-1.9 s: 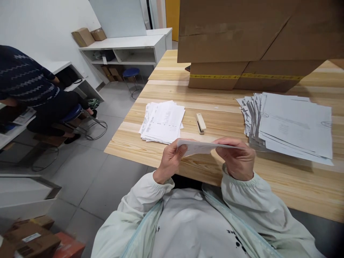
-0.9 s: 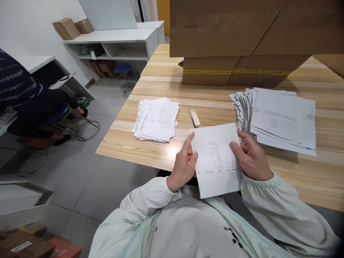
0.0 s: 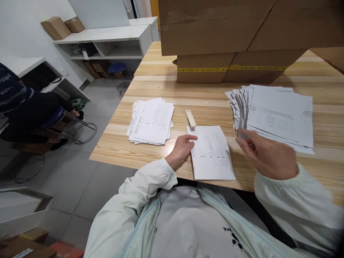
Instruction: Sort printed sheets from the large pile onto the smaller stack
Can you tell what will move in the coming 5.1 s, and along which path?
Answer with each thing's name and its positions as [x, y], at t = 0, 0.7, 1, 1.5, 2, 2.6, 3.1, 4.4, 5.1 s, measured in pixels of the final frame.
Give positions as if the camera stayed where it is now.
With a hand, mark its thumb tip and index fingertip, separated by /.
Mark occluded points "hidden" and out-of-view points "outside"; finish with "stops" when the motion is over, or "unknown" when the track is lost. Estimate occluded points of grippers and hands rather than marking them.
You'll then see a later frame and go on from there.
set of printed white sheets: [211, 152] [212, 162] [196, 160] [231, 139] [277, 112] stops
left hand: [194, 145]/[198, 139] [194, 145]/[198, 138] [175, 156]/[177, 151] [166, 138]/[169, 134] [162, 142]/[159, 136] [159, 136]/[159, 136] [148, 130]/[152, 121] [147, 129]/[143, 137] [150, 140]/[149, 131]
right hand: [237, 138]/[236, 128] [175, 109]/[174, 104] [206, 125]/[205, 114] unknown

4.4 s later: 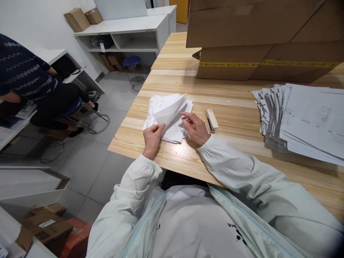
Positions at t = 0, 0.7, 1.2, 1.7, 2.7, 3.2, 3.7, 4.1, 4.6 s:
set of printed white sheets: [171, 113] [178, 120] [200, 152] [211, 137] [215, 149] [215, 149] [240, 176] [236, 159] [236, 158]
left hand: [164, 125]/[160, 133] [170, 137]/[168, 127] [173, 136]/[180, 131] [162, 134]/[170, 126] [204, 147]/[205, 142] [204, 147]/[203, 144] [221, 165]/[223, 152] [220, 155]/[225, 149] [216, 148]/[221, 143]
right hand: [184, 120]/[179, 115] [184, 121]/[185, 119] [209, 145]/[207, 142] [236, 130]/[227, 132] unknown

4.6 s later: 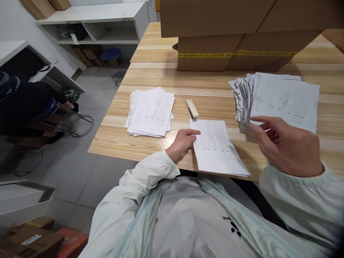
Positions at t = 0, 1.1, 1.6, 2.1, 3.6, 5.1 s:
set of printed white sheets: [214, 146] [200, 150] [233, 130] [278, 103] stops
left hand: [197, 139]/[202, 134] [182, 146]/[187, 141] [171, 131]/[175, 128] [162, 137]/[161, 130] [156, 118]/[154, 123] [155, 119]/[153, 122]
right hand: [251, 127]/[250, 120] [204, 101]/[201, 91] unknown

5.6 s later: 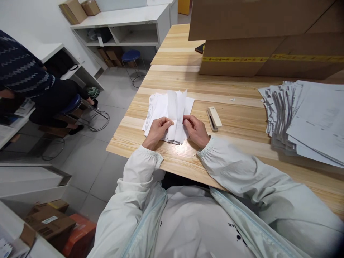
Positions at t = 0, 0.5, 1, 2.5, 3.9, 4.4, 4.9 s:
set of printed white sheets: [176, 115] [177, 115] [176, 111] [241, 175] [242, 178] outside [336, 119]
left hand: [173, 123]/[173, 125] [170, 124]/[168, 120] [176, 123]/[175, 121] [219, 163]/[221, 159] [215, 159]/[217, 154] [201, 145]/[206, 139] [179, 143]/[179, 136]
right hand: [185, 121]/[181, 118] [185, 120]/[183, 112] [181, 116]/[181, 115] [250, 161]/[253, 172] [227, 115]/[223, 96] outside unknown

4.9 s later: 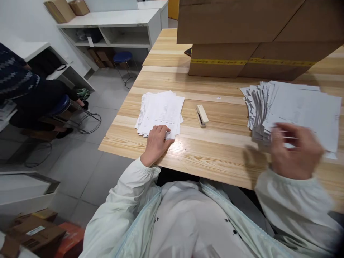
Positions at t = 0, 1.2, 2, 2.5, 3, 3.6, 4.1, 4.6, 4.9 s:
set of printed white sheets: [163, 113] [158, 112] [165, 114] [166, 114] [167, 115] [190, 123] [202, 138] [207, 158] [207, 164]
left hand: [171, 139]/[170, 133] [170, 122]/[165, 125] [162, 120]/[161, 123] [156, 119]/[152, 125] [155, 114]/[158, 120] [172, 131]/[172, 126] [186, 135]/[185, 136] unknown

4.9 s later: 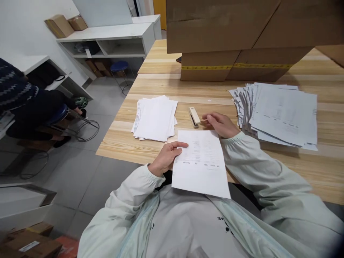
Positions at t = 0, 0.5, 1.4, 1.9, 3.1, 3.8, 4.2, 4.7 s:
set of printed white sheets: [200, 161] [211, 152] [215, 150] [213, 153] [280, 105] [268, 104] stops
left hand: [185, 152]/[188, 147] [194, 144]/[198, 140] [197, 141]/[202, 137] [198, 139]/[202, 133] [164, 140]/[162, 132] [164, 139]/[164, 133] [163, 138]/[165, 132] [162, 137]/[166, 130]
right hand: [204, 116]/[203, 119] [222, 112]/[217, 113] [192, 105]/[191, 107] [177, 107]/[178, 110] [300, 113]/[280, 117] [172, 126]/[172, 124] stops

